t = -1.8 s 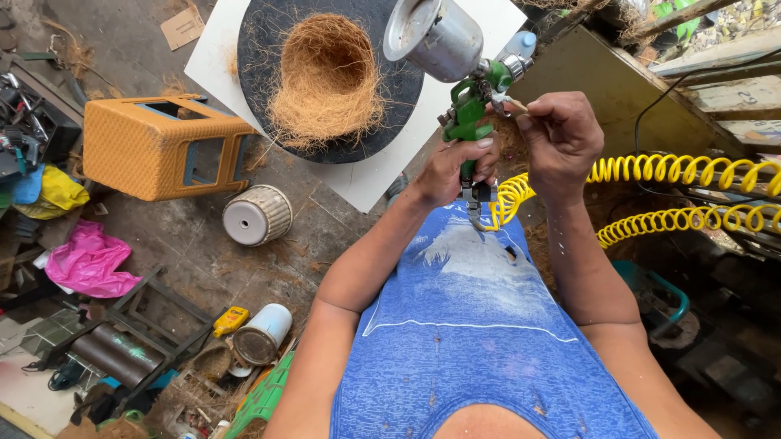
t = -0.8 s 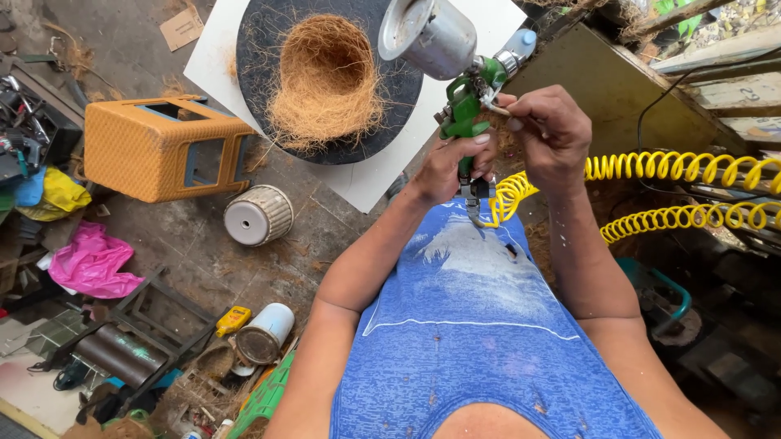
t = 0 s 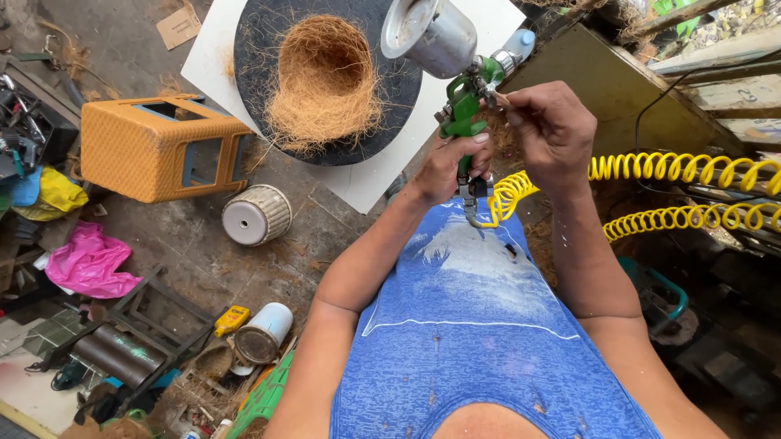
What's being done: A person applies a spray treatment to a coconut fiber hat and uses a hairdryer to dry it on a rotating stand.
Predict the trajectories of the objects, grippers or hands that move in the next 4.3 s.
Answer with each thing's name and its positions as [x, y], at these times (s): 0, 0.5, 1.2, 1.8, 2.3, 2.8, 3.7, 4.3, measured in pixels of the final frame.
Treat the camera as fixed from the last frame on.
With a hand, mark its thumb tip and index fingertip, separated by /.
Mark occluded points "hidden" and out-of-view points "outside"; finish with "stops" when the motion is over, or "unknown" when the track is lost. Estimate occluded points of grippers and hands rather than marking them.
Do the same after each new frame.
green spray gun with metal cup: [460, 83] [464, 82] [457, 84] [458, 87] [454, 85] [445, 83] [421, 99] [406, 72]
thin wooden stick: [502, 99] [505, 97] [506, 97] [503, 99] [497, 113] [500, 124] [465, 37] hidden
yellow coiled air hose: [671, 168] [665, 167] [664, 166] [665, 168] [666, 168] [667, 168] [627, 148] [556, 173]
left hand: [487, 139]/[475, 158] [488, 138]/[478, 163] [485, 136]/[503, 99] [486, 138]/[474, 159] [483, 138]/[500, 100] [478, 125]/[493, 138] [449, 126]/[395, 101] [432, 124]/[362, 102]
right hand: [508, 108]/[506, 101] [507, 101]/[511, 103] [521, 97]/[524, 97] [504, 106]/[507, 100] [507, 115]/[502, 114] [509, 123]/[505, 129] [468, 50]/[470, 47] [419, 155]/[407, 100]

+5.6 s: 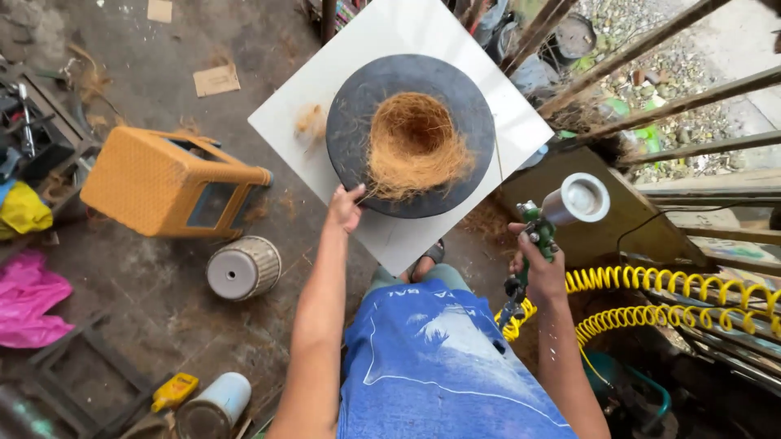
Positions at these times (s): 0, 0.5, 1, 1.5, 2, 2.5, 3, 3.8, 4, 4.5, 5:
green spray gun with metal cup: [545, 227] [525, 194] [450, 176] [444, 182] [453, 166] [435, 169] [456, 185] [465, 196] [479, 196] [467, 200] [465, 195]
round black rotating stand: [410, 137] [433, 121] [428, 127] [431, 132] [429, 132] [436, 133] [437, 123] [448, 130] [449, 133] [450, 130] [447, 127]
coconut fiber hat: [415, 144] [447, 123] [432, 104] [427, 105] [421, 104] [431, 108] [435, 99] [453, 111] stops
yellow coiled air hose: [647, 279] [615, 262] [518, 225] [508, 242] [508, 227] [506, 230] [524, 229] [541, 227] [547, 225] [545, 226] [544, 234]
left hand: [364, 184]/[357, 172] [441, 220]/[434, 211] [361, 145]/[353, 138] [367, 179]/[362, 180] [342, 160]/[341, 154] [356, 143]/[349, 132] [392, 172]/[389, 167] [391, 181]/[390, 175] [392, 183]/[390, 177] [391, 181]/[390, 176] [385, 177]/[385, 171]
right hand: [523, 233]/[515, 223] [499, 203]/[493, 199] [423, 184]/[423, 185] [418, 186]/[416, 195] [427, 170]/[419, 182] [410, 175]/[405, 188] [431, 190]/[428, 199] [441, 193]/[434, 204] [453, 193]/[444, 204] [444, 199]/[436, 207] [437, 197]/[433, 210]

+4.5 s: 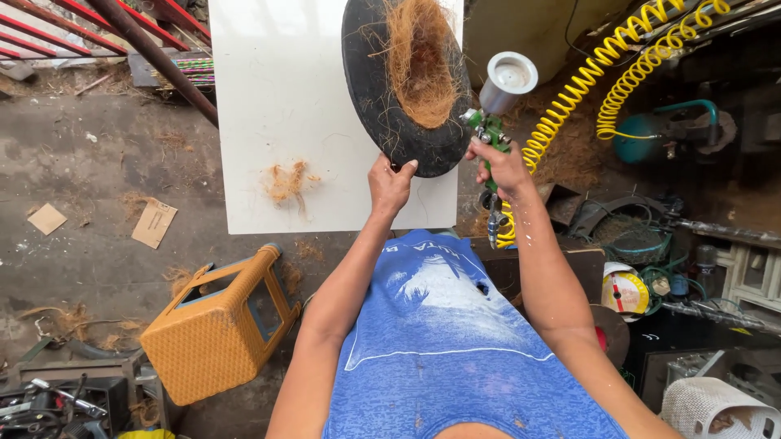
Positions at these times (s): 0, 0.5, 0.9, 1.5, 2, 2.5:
green spray gun with metal cup: [493, 119] [484, 117] [510, 109] [510, 96] [501, 91] [502, 112]
left hand: [409, 164]/[401, 161] [402, 166]/[395, 161] [402, 166]/[396, 160] [406, 168]/[399, 161] [407, 171]/[399, 163] [395, 174]/[388, 168]
right hand: [474, 137]/[472, 149] [465, 141]/[469, 153] [489, 129]/[488, 142] [486, 117]/[484, 128] [477, 112]/[477, 126] [483, 130]/[480, 139]

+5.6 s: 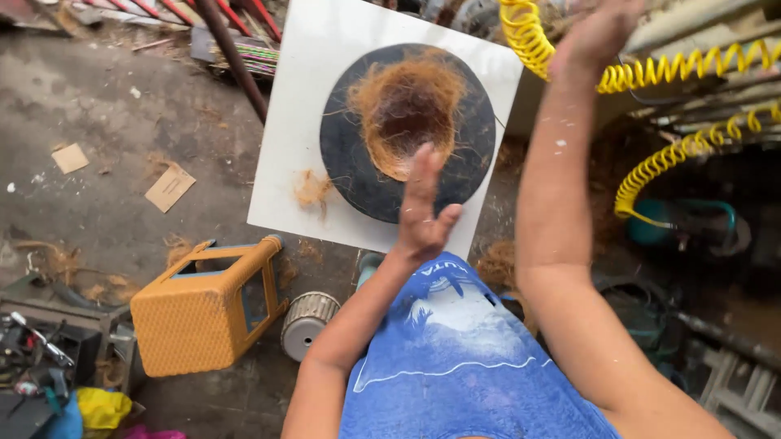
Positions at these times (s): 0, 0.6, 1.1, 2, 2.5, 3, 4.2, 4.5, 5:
round black rotating stand: [408, 134] [408, 134] [408, 134] [408, 134] [408, 134] [418, 132] [414, 165] stops
coconut fiber hat: [409, 116] [409, 116] [409, 116] [409, 116] [409, 116] [419, 114] [398, 154] stops
black hair dryer: hidden hidden hidden hidden hidden hidden [454, 199] [448, 203] [474, 174]
yellow coiled air hose: [635, 76] [613, 88] stops
left hand: [453, 200]/[426, 155] [535, 189]/[548, 154] [568, 217]/[593, 194] outside [731, 200]/[742, 158] [411, 210]/[388, 202] [368, 236]/[337, 230] [364, 228]/[342, 217] [366, 231]/[346, 221]
right hand: outside [548, 149]/[521, 136] [598, 176]/[566, 159] unknown

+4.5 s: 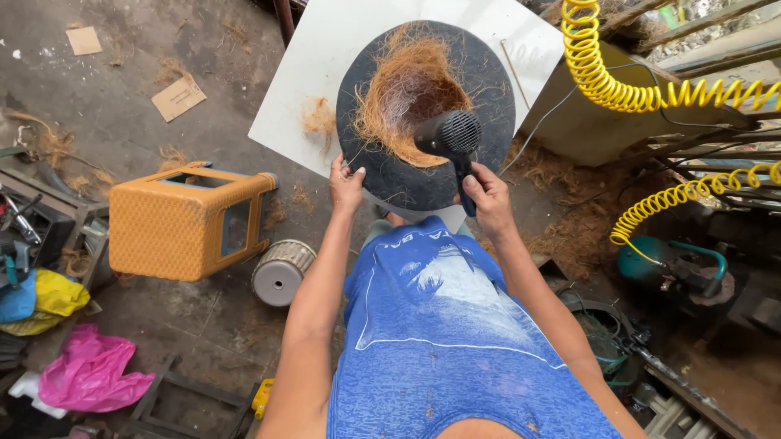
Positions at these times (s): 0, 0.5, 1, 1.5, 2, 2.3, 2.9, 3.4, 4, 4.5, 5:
round black rotating stand: [426, 116] [428, 113] [426, 117] [424, 122] [424, 128] [422, 131] [425, 135] [425, 135] [425, 135] [425, 135] [422, 122]
coconut fiber hat: [412, 101] [416, 102] [410, 105] [408, 114] [404, 130] [403, 139] stops
black hair dryer: [451, 140] [486, 118] [468, 131] [463, 125] [467, 119] [466, 118] [456, 123] [484, 124] [495, 105] [449, 102] [452, 116]
left hand: [361, 168]/[341, 151] [361, 172]/[344, 157] [373, 189]/[360, 176] [354, 167]/[341, 153] [367, 184]/[363, 180] [365, 185]/[351, 176] [332, 145]/[309, 129] [596, 1]/outside [420, 90]/[400, 67] [385, 155]/[364, 150] [385, 156]/[371, 149]
right hand: [465, 176]/[457, 166] [492, 153]/[481, 145] [482, 163]/[476, 158] [474, 159]/[468, 154] [474, 156]/[468, 150] [476, 153]/[470, 148] [468, 158]/[461, 150] [504, 151]/[493, 146] [524, 135]/[513, 125] [473, 132]/[458, 133] [472, 146]/[461, 146]

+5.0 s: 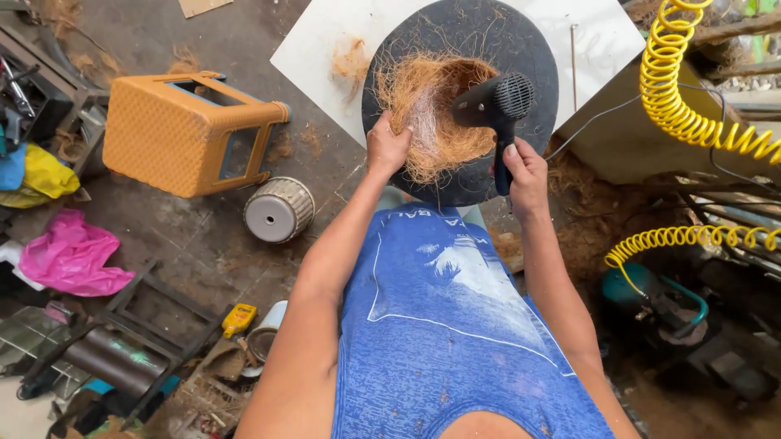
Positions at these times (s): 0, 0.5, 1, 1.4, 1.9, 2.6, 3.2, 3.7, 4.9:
black hair dryer: [497, 107] [493, 97] [471, 112] [473, 126] [488, 109] [497, 100] [479, 134] [459, 134] [495, 123]
left hand: [412, 129]/[399, 117] [415, 130]/[405, 120] [412, 139]/[403, 130] [408, 137]/[394, 131] [405, 128]/[386, 123] [396, 131]/[391, 98] [400, 135]/[388, 99] [400, 137]/[376, 102] [404, 139]/[386, 125]
right hand: [507, 146]/[496, 142] [503, 139]/[490, 132] [487, 153]/[476, 145] [491, 162]/[482, 155] [497, 149]/[487, 143] [504, 143]/[493, 137] [495, 170]/[486, 163] [482, 167]/[470, 162] [505, 161]/[494, 157]

